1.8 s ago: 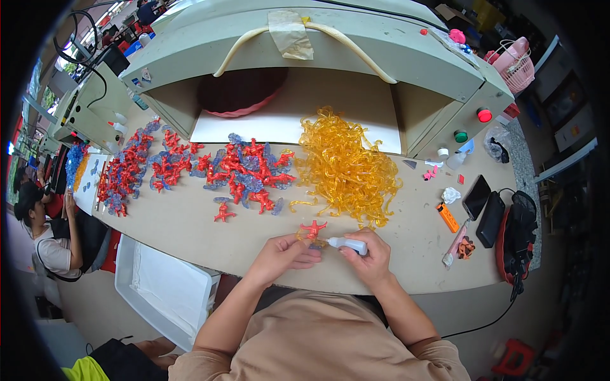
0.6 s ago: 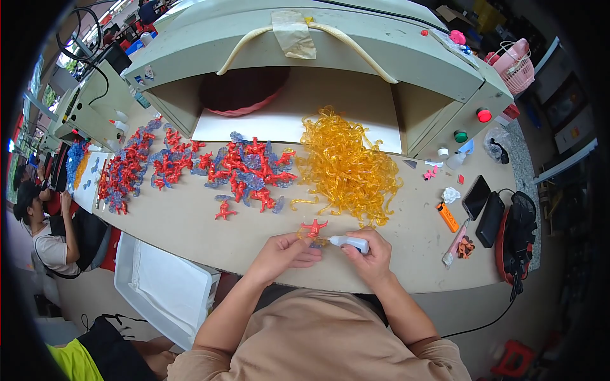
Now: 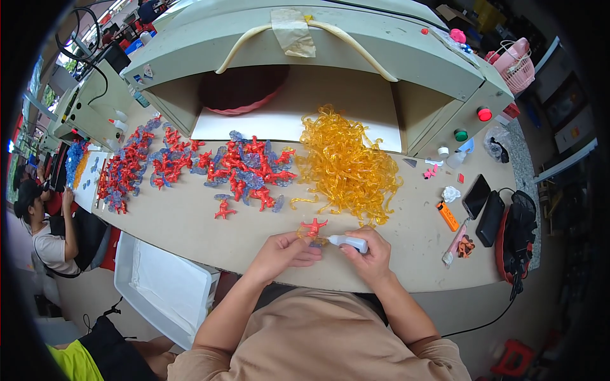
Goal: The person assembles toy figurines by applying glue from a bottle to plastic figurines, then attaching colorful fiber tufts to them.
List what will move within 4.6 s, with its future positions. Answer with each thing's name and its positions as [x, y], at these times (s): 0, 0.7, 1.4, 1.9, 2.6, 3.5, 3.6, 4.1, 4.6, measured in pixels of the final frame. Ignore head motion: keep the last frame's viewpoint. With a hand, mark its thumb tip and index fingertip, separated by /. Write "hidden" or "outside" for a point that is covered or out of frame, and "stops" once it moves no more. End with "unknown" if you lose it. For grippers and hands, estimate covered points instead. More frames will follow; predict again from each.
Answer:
white glue bottle: [349, 243] [349, 239] [340, 247] [344, 246] [345, 249] [345, 256] [345, 256] [336, 258] [334, 255]
left hand: [308, 237]/[316, 241] [305, 239]/[314, 241] [310, 246]/[320, 239] [314, 246]/[320, 236] stops
right hand: [339, 247]/[349, 236] [334, 242]/[341, 233] [330, 250]/[327, 239] [329, 246]/[331, 239] [331, 249]/[333, 239] [329, 252]/[336, 242] [330, 253]/[335, 241] [327, 257]/[332, 244] [326, 256]/[329, 243]

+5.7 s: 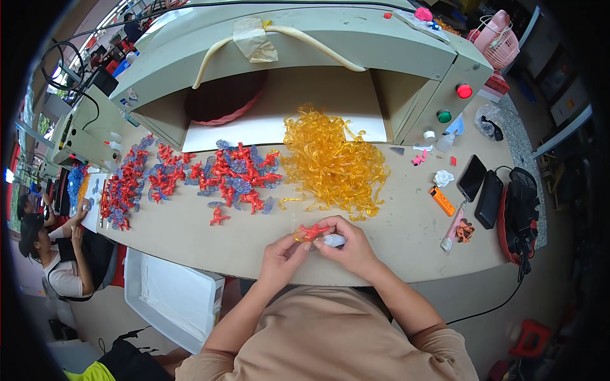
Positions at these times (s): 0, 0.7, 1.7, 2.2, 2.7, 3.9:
white glue bottle: [334, 240] [333, 239] [334, 246] [337, 252] [337, 256] [351, 229]
red figurine with blue base and yellow swirl: [311, 233] [312, 233] [308, 234] [311, 243] [307, 251] [293, 224]
left hand: [306, 245]/[309, 232] [307, 245]/[309, 232] [309, 246]/[310, 233] [300, 250]/[308, 238] [304, 257]/[306, 246] [296, 228]/[295, 218]
right hand: [317, 246]/[321, 227] [317, 246]/[321, 226] [321, 250]/[324, 229] [322, 254]/[322, 244] [322, 259]/[321, 249] [333, 233]/[342, 222]

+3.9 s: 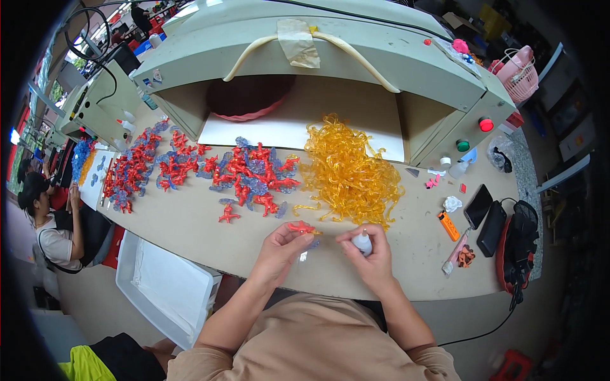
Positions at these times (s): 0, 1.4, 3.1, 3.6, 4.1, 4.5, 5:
white glue bottle: [362, 243] [362, 231] [371, 225] [350, 240] [349, 247] [353, 244] [350, 242]
red figurine with blue base and yellow swirl: [305, 231] [307, 234] [307, 236] [309, 238] [314, 240] stops
left hand: [308, 235]/[307, 226] [310, 237]/[309, 231] [308, 238]/[309, 231] [311, 241]/[312, 233] [316, 243]/[314, 234] [319, 247]/[316, 235] [317, 249]/[315, 240]
right hand: [344, 245]/[354, 236] [353, 231]/[363, 226] [363, 228]/[372, 222] [329, 240]/[332, 230] [332, 244]/[334, 236] [332, 245]/[336, 236] [330, 245]/[328, 241]

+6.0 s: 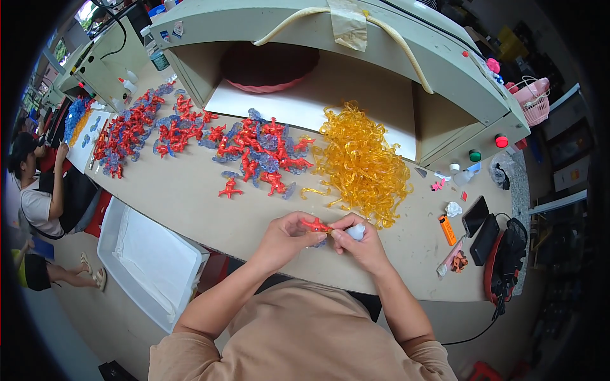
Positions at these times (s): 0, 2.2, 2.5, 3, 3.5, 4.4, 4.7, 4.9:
white glue bottle: [356, 232] hidden [355, 232] [358, 231] [349, 251] [353, 247] [346, 245] [356, 246]
red figurine with blue base and yellow swirl: [317, 229] [316, 229] [316, 229] [321, 232] [320, 227] [320, 232] [310, 229] [223, 185]
left hand: [321, 235]/[319, 226] [321, 235]/[319, 225] [321, 235]/[319, 225] [311, 225]/[317, 219] [306, 218]/[315, 214] [311, 229]/[308, 220] [300, 224]/[303, 214] [216, 188]/[218, 180]

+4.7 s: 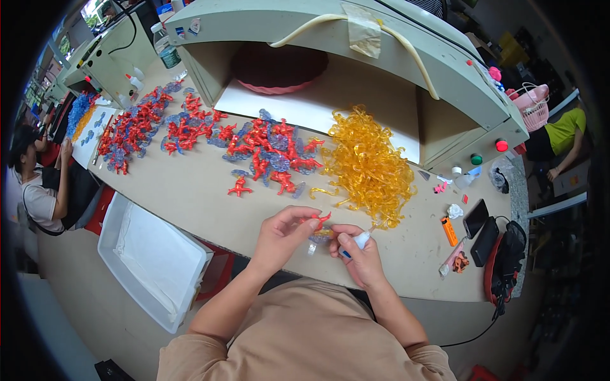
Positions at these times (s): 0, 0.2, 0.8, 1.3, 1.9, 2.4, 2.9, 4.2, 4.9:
white glue bottle: [356, 244] [365, 245] [354, 240] [369, 250] [415, 238] [383, 241] [351, 237] [363, 239] [363, 241]
red figurine with blue base and yellow swirl: [321, 228] [236, 183] [184, 172] [184, 172] [184, 172] [184, 172] [184, 172] [203, 189] [235, 214]
red figurine with blue base: [239, 185] [239, 185] [239, 185] [239, 203] [309, 227] [328, 242] [298, 242] [270, 206] [270, 206]
curly yellow plastic strand: hidden hidden hidden hidden [395, 228] [355, 240] hidden [335, 218] [334, 217]
left hand: [312, 222]/[315, 213] [229, 185]/[230, 178] [225, 184]/[221, 159] [233, 202]/[236, 190] [313, 234]/[314, 219] [343, 250]/[342, 237] [311, 244]/[310, 231] [209, 200]/[202, 183] [240, 225]/[236, 205]
right hand: [344, 237]/[334, 230] [350, 237]/[342, 229] [338, 243]/[343, 232] [352, 247]/[357, 243] [404, 231]/[408, 225] [362, 240]/[362, 236] [333, 233]/[335, 231] [351, 231]/[353, 223] [352, 231]/[352, 224]

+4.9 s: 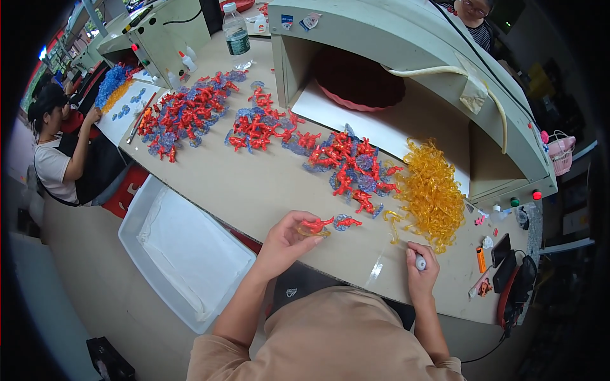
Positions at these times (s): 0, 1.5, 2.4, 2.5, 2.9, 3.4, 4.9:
white glue bottle: [419, 262] [409, 247] [425, 258] [425, 260] [421, 262] [425, 262] [420, 269]
red figurine with blue base and yellow swirl: [315, 228] [253, 176] [257, 178] stops
red figurine with blue base: [346, 223] [346, 223] [361, 234] [367, 244] [378, 253] [377, 254] [398, 249]
curly yellow plastic strand: [396, 237] [394, 234] [409, 249] [408, 252] [403, 253] [407, 253] [395, 255]
left hand: [318, 239]/[316, 218] [260, 187]/[253, 169] [366, 242]/[363, 229] [374, 250]/[371, 237] [381, 259]/[381, 246] [381, 260]/[381, 233] [391, 254]/[396, 242]
right hand: [411, 252]/[412, 246] [400, 242]/[404, 237] [406, 259]/[407, 253] [407, 260]/[407, 255] [404, 263]/[403, 257] [410, 261]/[405, 254] [404, 264]/[407, 254]

